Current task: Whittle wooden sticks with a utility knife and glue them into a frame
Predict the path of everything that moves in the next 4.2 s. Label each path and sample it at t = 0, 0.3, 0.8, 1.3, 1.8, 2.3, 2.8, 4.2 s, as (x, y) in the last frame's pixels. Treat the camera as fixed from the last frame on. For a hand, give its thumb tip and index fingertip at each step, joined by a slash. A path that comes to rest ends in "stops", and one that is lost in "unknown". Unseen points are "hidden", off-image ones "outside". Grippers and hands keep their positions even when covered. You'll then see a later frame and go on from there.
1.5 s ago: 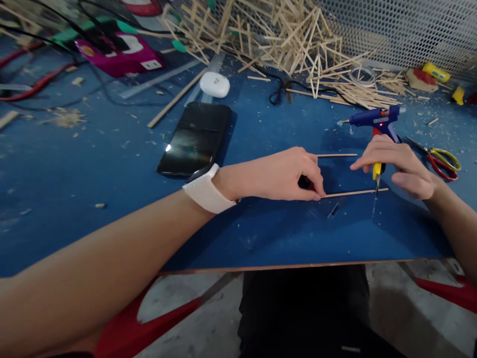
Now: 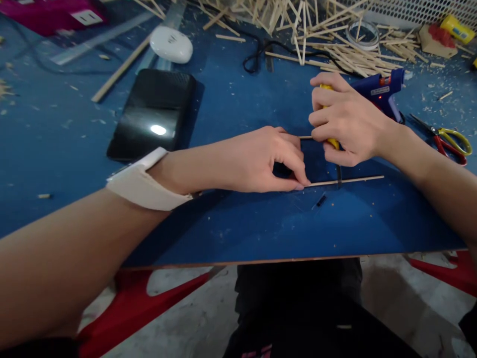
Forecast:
left hand: (308, 187)/(304, 194) (309, 188)/(303, 195) (308, 187)/(302, 195) (310, 187)/(302, 195) (314, 185)/(324, 191) (316, 183)/(329, 194) (316, 195)/(329, 191) (322, 185)/(330, 192)

